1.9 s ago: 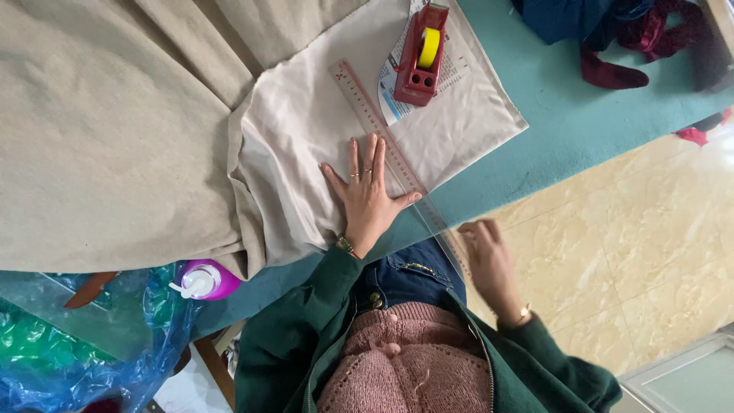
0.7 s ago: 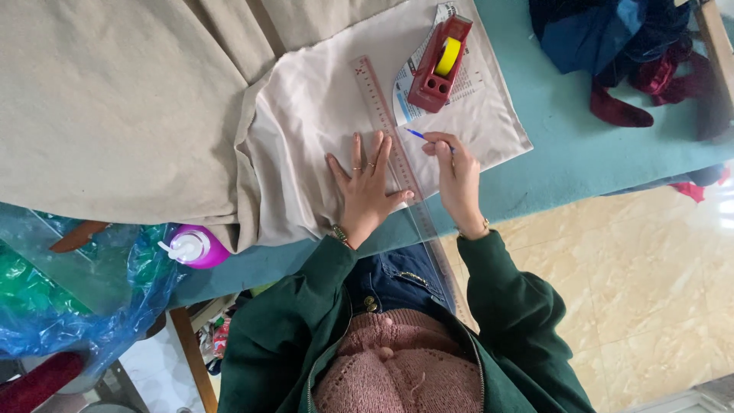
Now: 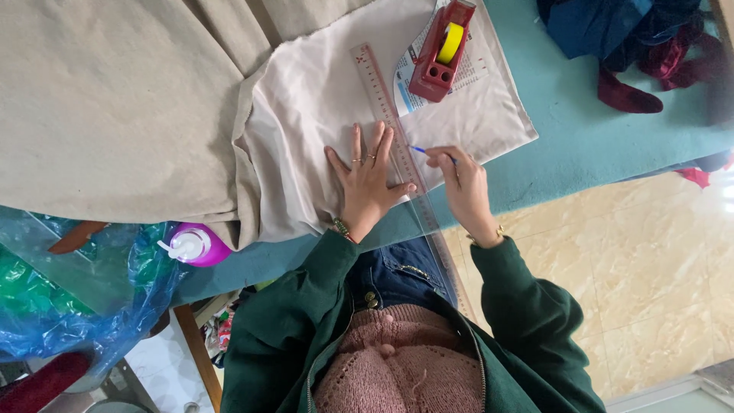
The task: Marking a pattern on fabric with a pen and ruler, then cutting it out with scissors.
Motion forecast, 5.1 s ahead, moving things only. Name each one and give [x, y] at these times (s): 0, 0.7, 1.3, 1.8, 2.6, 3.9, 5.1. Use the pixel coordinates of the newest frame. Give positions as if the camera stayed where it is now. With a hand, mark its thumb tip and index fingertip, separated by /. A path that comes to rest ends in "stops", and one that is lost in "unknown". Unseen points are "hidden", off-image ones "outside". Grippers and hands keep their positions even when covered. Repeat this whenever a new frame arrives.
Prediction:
long clear ruler with red markings: [413, 186] [413, 188] [413, 188] [413, 190] [603, 111] [616, 50] [616, 50]
blue pen: [431, 155] [450, 194] [444, 185] hidden hidden hidden hidden
red tape dispenser with yellow tape: [442, 50] [442, 50] [442, 50] [442, 50] [442, 50] [494, 52] outside
newspaper pattern piece: [434, 69] [434, 69] [434, 69] [434, 69] [434, 69] [434, 69] [603, 97]
left hand: [416, 189]/[389, 128] [416, 186]/[387, 130] [415, 188]/[387, 133] [413, 187]/[385, 130] [447, 129]/[411, 92] [445, 121]/[422, 106] [549, 150]/[570, 133]
right hand: [440, 153]/[426, 150] [461, 190]/[446, 193] [456, 188]/[440, 187] [461, 234]/[457, 232] [571, 142]/[590, 117] [484, 75]/[474, 44] outside

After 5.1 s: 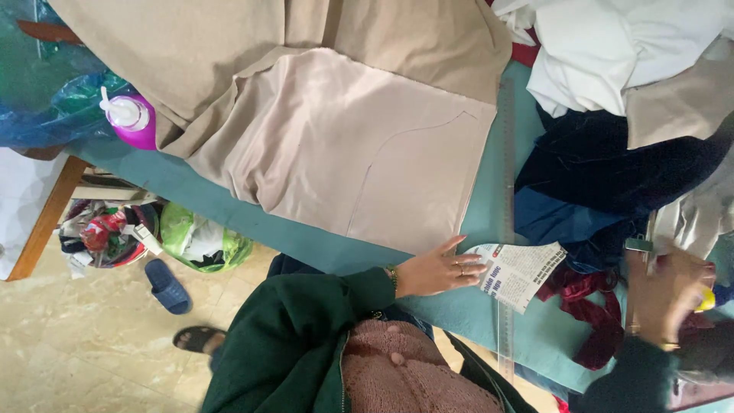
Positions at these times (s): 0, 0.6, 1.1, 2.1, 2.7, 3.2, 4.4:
long clear ruler with red markings: [506, 224] [506, 224] [506, 224] [338, 93] [229, 109] [232, 112] [236, 109]
newspaper pattern piece: [516, 272] [513, 272] [566, 280] [572, 253] stops
left hand: [458, 280]/[479, 279] [450, 268]/[462, 256] [449, 274]/[458, 266] [376, 154]/[414, 128] [278, 144]/[305, 145] stops
right hand: [630, 249]/[651, 266] [512, 307]/[526, 312] [556, 309]/[567, 313] [464, 233]/[464, 229] [394, 159]/[398, 161] [394, 166]/[401, 170] [390, 169]/[400, 171]

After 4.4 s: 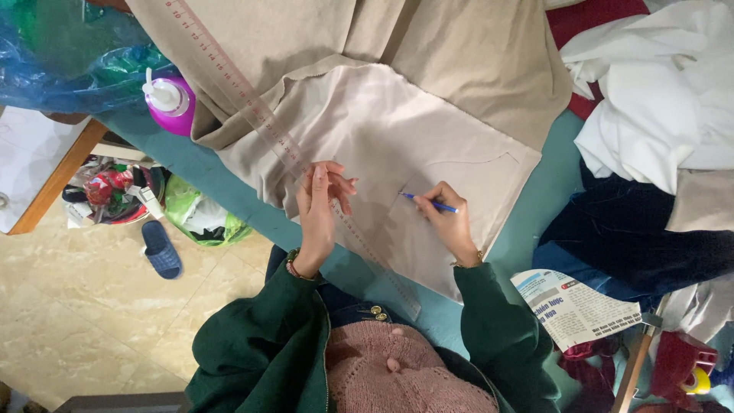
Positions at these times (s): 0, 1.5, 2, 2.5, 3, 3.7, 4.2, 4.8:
long clear ruler with red markings: [289, 149] [291, 141] [371, 100] [414, 45] [411, 42] [406, 42] [403, 44] [369, 181]
blue pen: [430, 202] [460, 190] [593, 213] [568, 172] [554, 158] [548, 158] [547, 157] [500, 341]
left hand: [316, 167]/[341, 171] [304, 170]/[342, 169] [422, 125]/[428, 122] [443, 91]/[438, 88] [443, 88]/[439, 88] [441, 86]/[437, 86] [441, 88]/[437, 87] [411, 199]/[407, 192]
right hand: [414, 198]/[423, 202] [450, 180]/[456, 185] [592, 207]/[589, 196] [567, 167]/[561, 166] [552, 151]/[547, 154] [543, 151]/[541, 156] [545, 152]/[544, 157] [469, 326]/[507, 310]

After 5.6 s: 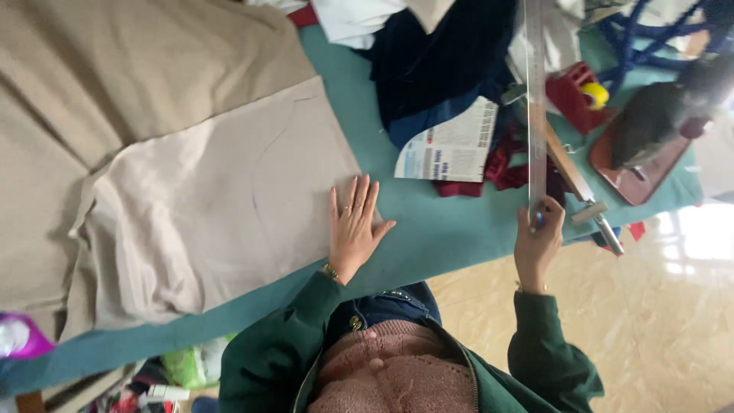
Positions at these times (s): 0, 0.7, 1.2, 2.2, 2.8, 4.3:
long clear ruler with red markings: [536, 103] [546, 122] [546, 143] stops
blue pen: [538, 218] hidden hidden [341, 265] outside hidden
left hand: [396, 222]/[377, 182] [395, 227]/[386, 190] [394, 224]/[386, 184] [326, 285]/[319, 257] outside outside/[128, 409]
right hand: [521, 210]/[545, 199] [598, 142]/[601, 148] [631, 166]/[644, 173] [359, 252]/[352, 243] outside/[180, 392] [245, 388]/[231, 365]

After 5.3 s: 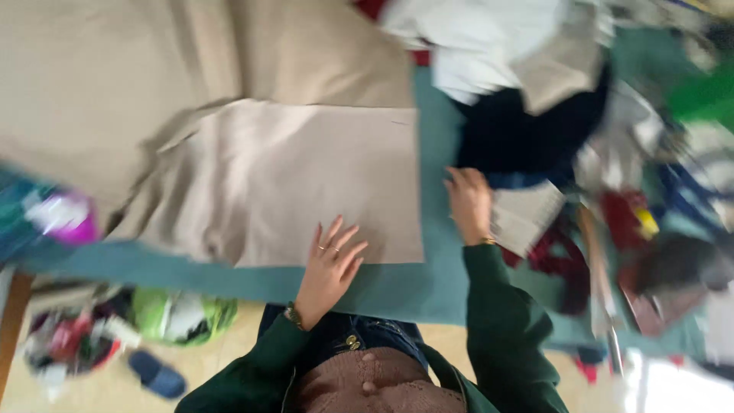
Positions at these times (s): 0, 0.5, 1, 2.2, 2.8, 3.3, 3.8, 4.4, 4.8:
blue pen: hidden outside outside [343, 330] [527, 344] [670, 312] stops
left hand: [359, 254]/[364, 242] outside outside [313, 338]/[325, 324] [504, 348]/[516, 323] [473, 327]/[491, 295] [439, 276]/[435, 241] [441, 280]/[439, 247] [436, 278]/[438, 247]

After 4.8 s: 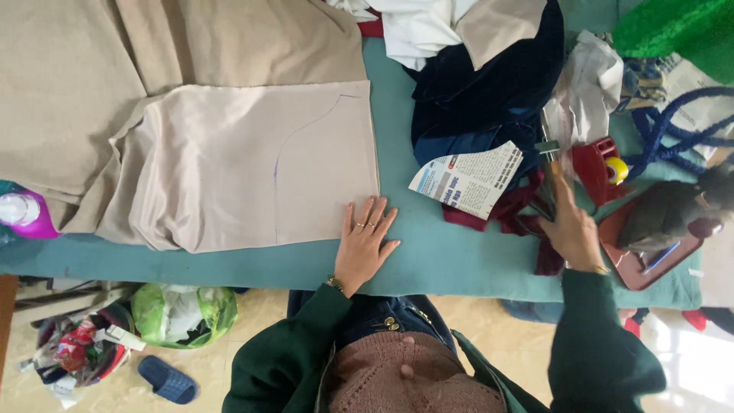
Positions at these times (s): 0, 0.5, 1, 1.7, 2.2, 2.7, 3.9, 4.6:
large black tailor's scissors: [544, 204] [582, 348] [467, 346] [387, 301] [392, 294] [392, 295] [383, 251] [384, 232]
left hand: [400, 241]/[397, 209] [392, 276]/[404, 251] [366, 271]/[376, 248] [367, 266]/[369, 234] [369, 264]/[370, 232] [369, 264]/[370, 232] [365, 260]/[369, 230] [361, 258]/[366, 231]
right hand: [534, 219]/[555, 173] [575, 387]/[596, 359] [473, 388]/[460, 342] [386, 319]/[393, 287] [386, 306]/[398, 280] [393, 310]/[397, 284] [380, 258]/[384, 248] [378, 232]/[377, 231]

